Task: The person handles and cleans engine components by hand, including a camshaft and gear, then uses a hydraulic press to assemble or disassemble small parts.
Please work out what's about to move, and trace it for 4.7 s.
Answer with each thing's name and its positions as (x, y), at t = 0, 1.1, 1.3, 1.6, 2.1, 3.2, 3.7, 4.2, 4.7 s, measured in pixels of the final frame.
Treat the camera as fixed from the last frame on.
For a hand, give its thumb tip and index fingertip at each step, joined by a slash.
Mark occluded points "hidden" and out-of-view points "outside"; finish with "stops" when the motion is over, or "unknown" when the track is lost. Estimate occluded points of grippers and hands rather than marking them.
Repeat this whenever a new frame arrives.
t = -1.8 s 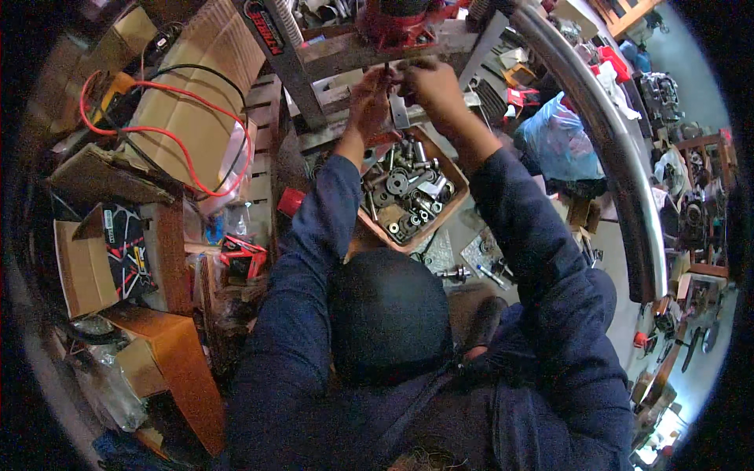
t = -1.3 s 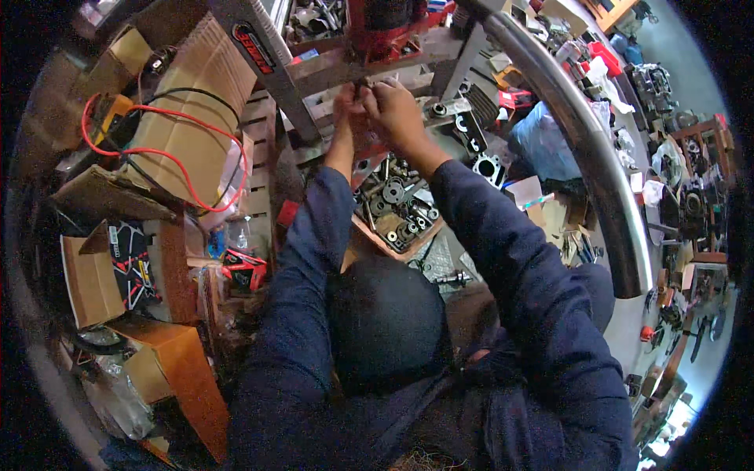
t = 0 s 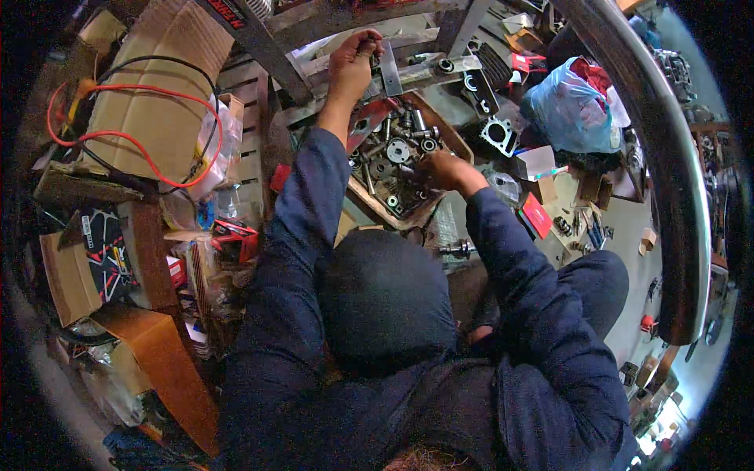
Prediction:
dark steel punch rod: hidden hidden hidden (393, 137) (400, 35) (401, 23) outside outside (402, 18)
right hand: (427, 173)/(425, 171) (379, 148)/(378, 144) (383, 154)/(381, 147) (395, 139)/(396, 130) (428, 25)/(424, 21) outside/(376, 3) outside outside (394, 28)/(397, 21)

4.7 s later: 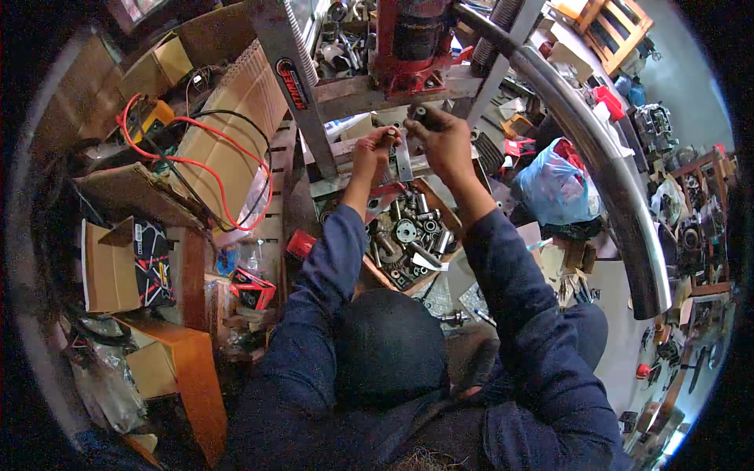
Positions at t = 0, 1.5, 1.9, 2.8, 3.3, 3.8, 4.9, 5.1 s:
dark steel punch rod: (418, 115) (387, 118) (376, 119) (385, 117) stops
long chrome press pump handle: (593, 139) (593, 139) (593, 139) (597, 157) (497, 155) (547, 139) (526, 145) (606, 122)
right hand: (411, 123)/(414, 117) (387, 119)/(392, 113) (412, 120)/(414, 114) (645, 223)/(648, 222) (527, 277)/(522, 255) (571, 241)/(584, 206) (597, 258)/(609, 247) (622, 208)/(648, 185)

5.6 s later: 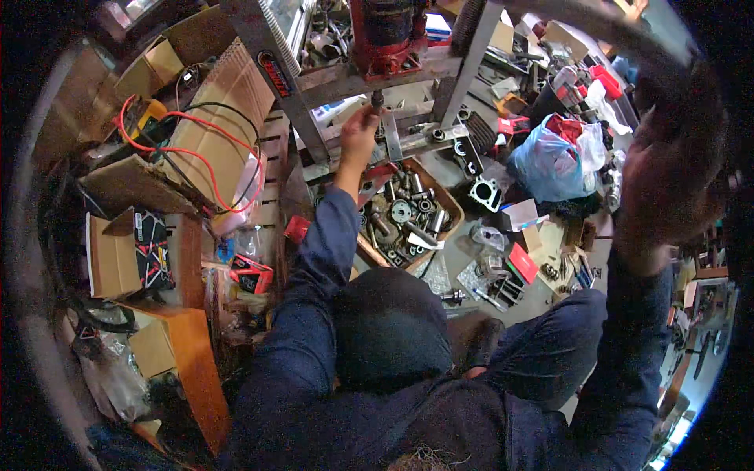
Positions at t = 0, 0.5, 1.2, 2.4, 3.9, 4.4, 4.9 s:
short steel camshaft: (379, 130) (384, 128) (384, 128) hidden (345, 240) (320, 232) (349, 224)
long chrome press pump handle: (595, 21) (535, 88) (560, 10) (456, 137) stops
small ring bearing: hidden (369, 132) (369, 132) (369, 132) (369, 132) (372, 122) (490, 206)
left hand: (371, 115)/(377, 115) (362, 165)/(367, 161) (370, 149)/(378, 144) (366, 163)/(371, 157) (332, 226)/(340, 228) (307, 214)/(320, 227) (332, 202)/(340, 208)
right hand: (577, 209)/(587, 167) (555, 218)/(563, 203) (626, 126)/(676, 110) (453, 219)/(485, 173) (390, 184)/(389, 166) (381, 129)/(380, 120) (485, 206)/(479, 202)

